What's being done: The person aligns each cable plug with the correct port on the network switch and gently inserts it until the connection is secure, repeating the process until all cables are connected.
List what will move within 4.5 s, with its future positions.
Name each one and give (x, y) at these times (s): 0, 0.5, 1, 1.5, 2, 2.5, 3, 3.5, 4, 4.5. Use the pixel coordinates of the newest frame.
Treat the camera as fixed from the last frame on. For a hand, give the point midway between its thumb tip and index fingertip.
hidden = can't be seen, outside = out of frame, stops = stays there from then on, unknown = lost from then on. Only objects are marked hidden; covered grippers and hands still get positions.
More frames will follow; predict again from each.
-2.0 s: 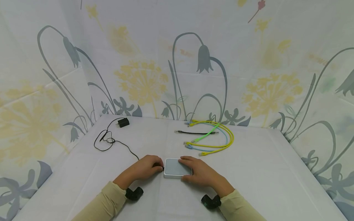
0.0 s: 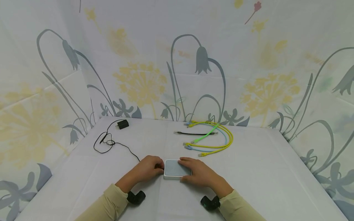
left hand: (166, 169) (165, 170) (163, 170) (164, 169) (164, 169) (164, 169) (164, 169) (171, 168) (173, 172) (166, 165)

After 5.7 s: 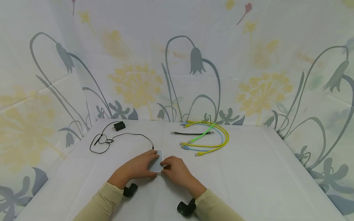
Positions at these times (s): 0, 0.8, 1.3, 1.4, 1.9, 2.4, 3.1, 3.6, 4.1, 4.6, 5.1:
white and gray network switch: (156, 162) (151, 158) stops
left hand: (160, 164) (157, 158) stops
right hand: (163, 167) (156, 162) (155, 160) (155, 161) (157, 160) (166, 151) (183, 142) (193, 138) (196, 138) (197, 140) (197, 142)

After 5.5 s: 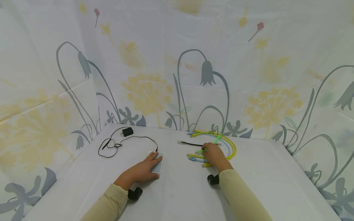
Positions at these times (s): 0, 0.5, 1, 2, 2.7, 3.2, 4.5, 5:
short green ethernet cable: (212, 144) (208, 147) (205, 148) (196, 150) (192, 159) (189, 166) (189, 174) (189, 174)
right hand: (203, 150) (200, 148) (197, 148) (186, 150) (179, 157) (173, 164) (171, 170) (171, 170)

